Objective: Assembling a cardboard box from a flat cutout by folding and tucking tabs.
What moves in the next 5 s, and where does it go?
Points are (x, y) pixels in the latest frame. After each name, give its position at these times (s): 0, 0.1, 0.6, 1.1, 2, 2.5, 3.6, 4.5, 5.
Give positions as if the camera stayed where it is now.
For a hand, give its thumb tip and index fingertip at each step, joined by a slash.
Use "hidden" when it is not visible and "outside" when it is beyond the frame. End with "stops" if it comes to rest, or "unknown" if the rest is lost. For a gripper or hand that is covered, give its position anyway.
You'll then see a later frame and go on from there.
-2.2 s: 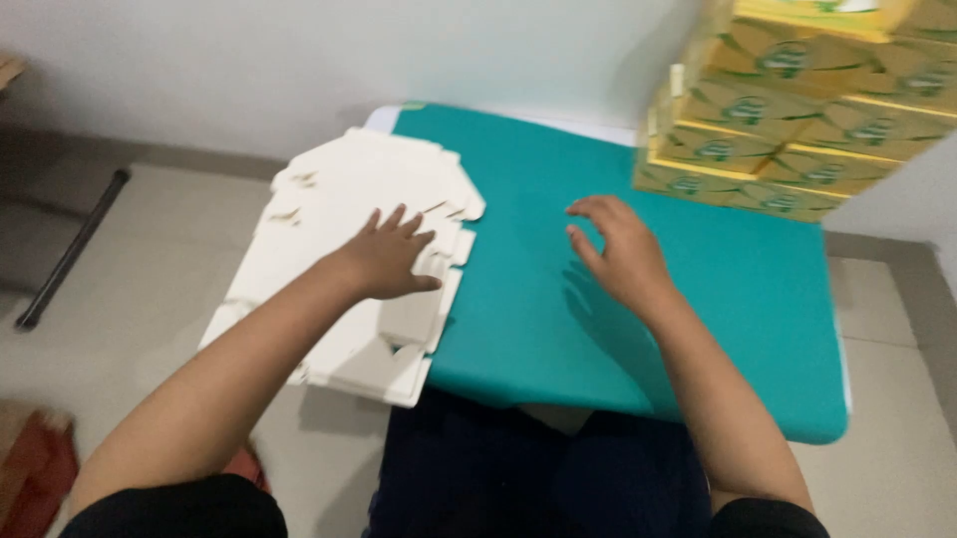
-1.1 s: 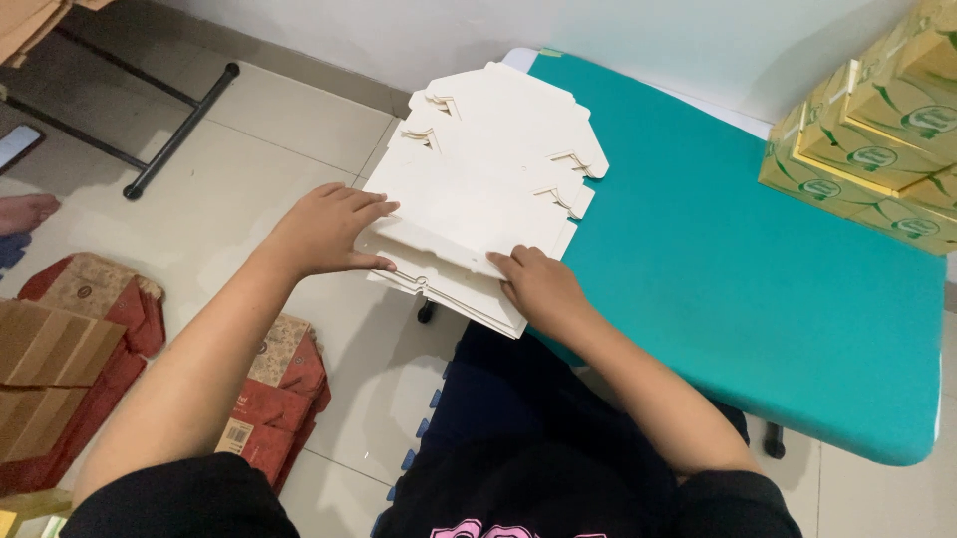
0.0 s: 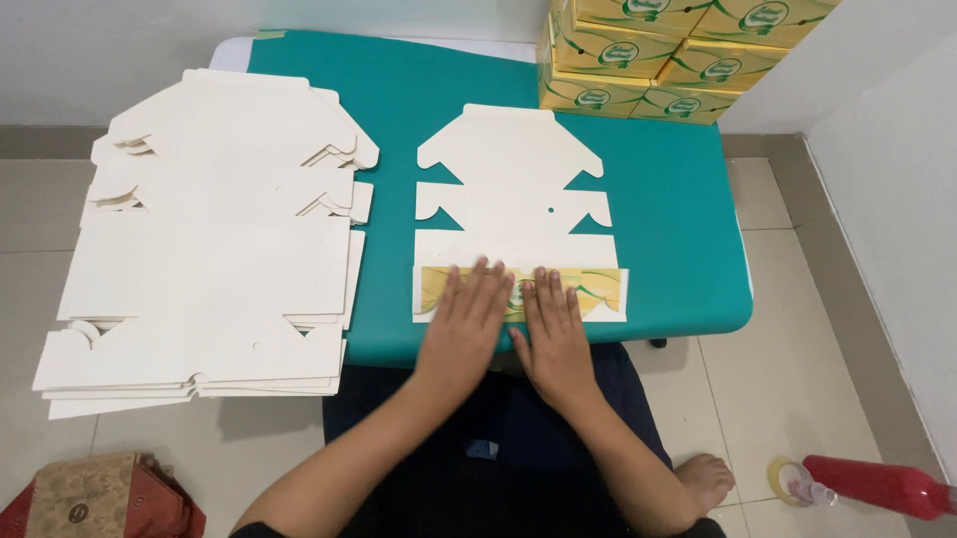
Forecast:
left hand: (503, 311)/(516, 275) (507, 356)/(514, 302) (508, 363)/(512, 303) (501, 337)/(482, 275) (544, 388)/(542, 329) (548, 373)/(523, 283) (468, 309)/(411, 252) (464, 233)/(448, 175) (526, 356)/(494, 286)
right hand: (510, 326)/(520, 280) (511, 325)/(511, 284) (512, 332)/(514, 290) (517, 323)/(517, 273) (570, 283)/(548, 261) (534, 233)/(525, 222) (561, 299)/(605, 253) (528, 305)/(534, 269) (511, 297)/(506, 283)

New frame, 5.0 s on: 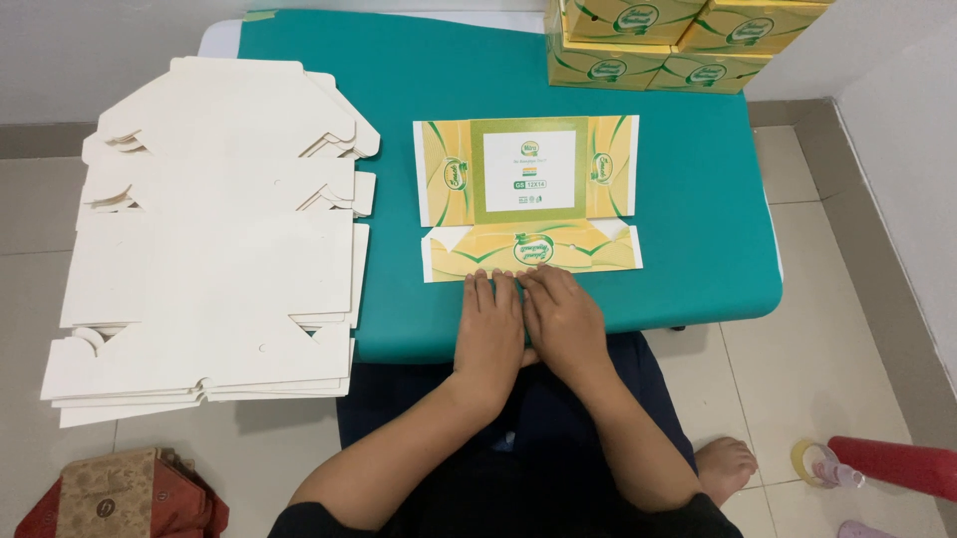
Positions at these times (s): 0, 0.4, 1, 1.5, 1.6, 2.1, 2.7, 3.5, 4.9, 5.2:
yellow and white cardboard box cutout: (529, 199) (528, 200) (531, 199) (585, 162) (667, 130) (586, 207) (569, 208) stops
left hand: (540, 350)/(506, 278) (539, 357)/(506, 277) (543, 367)/(486, 284) (533, 370)/(485, 287) (526, 354)/(487, 279) (482, 301)/(515, 276) (454, 275)/(448, 247) (473, 304)/(467, 273) (478, 313)/(478, 276) (481, 313)/(488, 268)
right hand: (525, 291)/(520, 276) (535, 287)/(532, 272) (631, 235)/(632, 218) (712, 181)/(717, 163) (802, 187)/(826, 161) (554, 313)/(530, 297) (475, 301)/(464, 269) (476, 297)/(470, 265) (535, 291)/(533, 267) (530, 245)/(560, 213)

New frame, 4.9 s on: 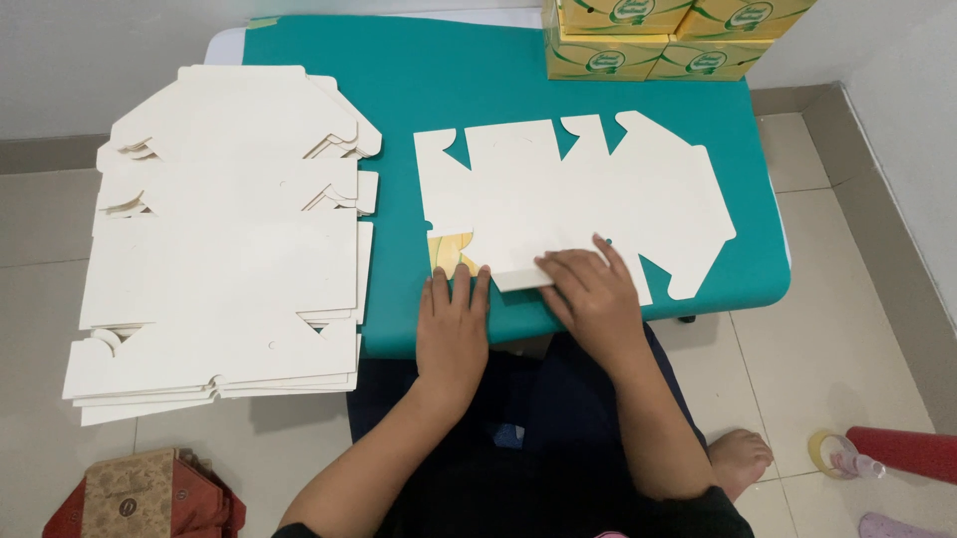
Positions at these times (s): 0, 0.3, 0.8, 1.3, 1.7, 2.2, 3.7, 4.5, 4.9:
left hand: (485, 306)/(484, 271) (488, 307)/(494, 262) (510, 306)/(487, 272) (495, 303)/(486, 273) (478, 307)/(485, 274) (596, 333)/(589, 278) (614, 337)/(601, 269) (607, 340)/(620, 265) (608, 337)/(620, 265)
right hand: (541, 283)/(538, 259) (535, 238)/(564, 205) (523, 288)/(532, 255) (565, 288)/(565, 262) (502, 305)/(497, 272) (635, 286)/(638, 254) (666, 320)/(663, 274) (648, 269)/(655, 257) (690, 270)/(691, 259)

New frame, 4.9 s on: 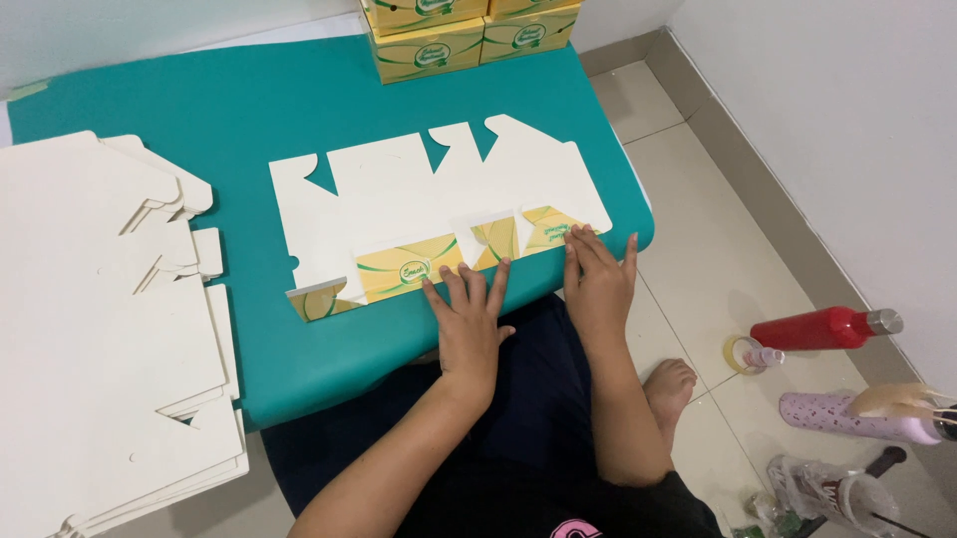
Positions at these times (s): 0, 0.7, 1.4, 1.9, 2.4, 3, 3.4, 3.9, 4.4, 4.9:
yellow and white cardboard box cutout: (437, 214) (439, 212) (432, 216) (441, 211) (477, 253) (468, 255) (436, 231) (416, 235) (426, 230) (426, 230)
left hand: (510, 330)/(501, 259) (531, 308)/(506, 255) (550, 331)/(543, 242) (560, 310)/(547, 248) (538, 352)/(541, 348) (383, 300)/(363, 293) (297, 313)/(288, 280) (279, 337)/(260, 284) (283, 329)/(264, 280) (324, 320)/(309, 287)
right hand: (564, 248)/(563, 236) (563, 241)/(611, 221) (547, 177)/(555, 162) (600, 263)/(599, 244) (546, 275)/(521, 259) (544, 318)/(503, 287) (424, 302)/(412, 291) (368, 355)/(350, 296) (337, 270)/(340, 229) (342, 324)/(318, 298)

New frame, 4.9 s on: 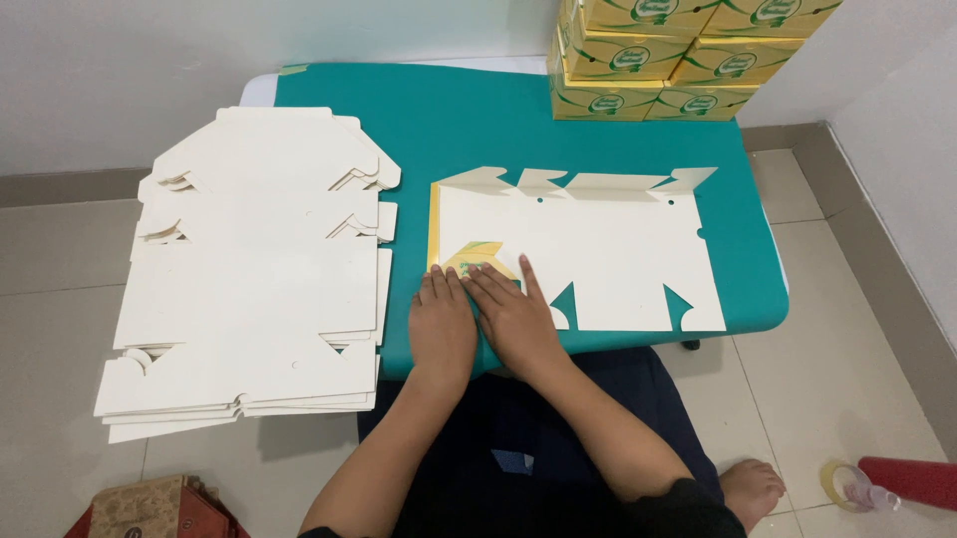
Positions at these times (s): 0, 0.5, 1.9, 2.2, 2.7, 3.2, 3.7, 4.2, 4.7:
yellow and white cardboard box cutout: (568, 242) (571, 240) (565, 238) (565, 239) (564, 236) (550, 245) (549, 230) stops
left hand: (457, 300)/(450, 268) (462, 304)/(468, 263) (539, 325)/(527, 275) (538, 326)/(526, 277) (575, 342)/(567, 286) (585, 360)/(556, 279) (582, 364)/(557, 278) (591, 356)/(563, 280) (602, 347)/(564, 280)
right hand: (477, 305)/(462, 278) (486, 298)/(475, 271) (541, 287)/(542, 270) (535, 298)/(532, 276) (564, 312)/(562, 287) (617, 322)/(626, 280) (631, 270)/(677, 245) (594, 284)/(597, 272) (637, 293)/(632, 277)

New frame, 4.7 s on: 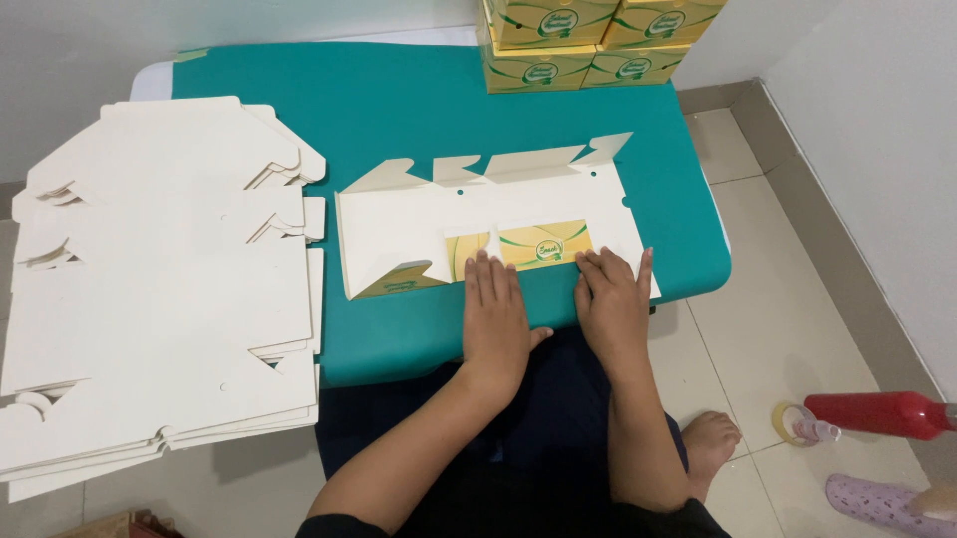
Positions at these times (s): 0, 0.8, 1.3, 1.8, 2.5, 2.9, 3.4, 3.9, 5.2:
left hand: (551, 332)/(508, 267) (603, 334)/(589, 260) (617, 316)/(592, 262) (543, 251)/(548, 235) (536, 250)/(547, 236) (539, 252)/(549, 238) (459, 283)/(434, 262) (514, 241)/(503, 251) (541, 245)/(539, 251)
right hand: (581, 275)/(575, 259) (641, 274)/(646, 243) (621, 244)/(638, 219) (641, 240)/(638, 236) (602, 237)/(597, 220) (581, 240)/(564, 238) (563, 241)/(558, 235) (564, 242)/(559, 239) (590, 255)/(567, 227)

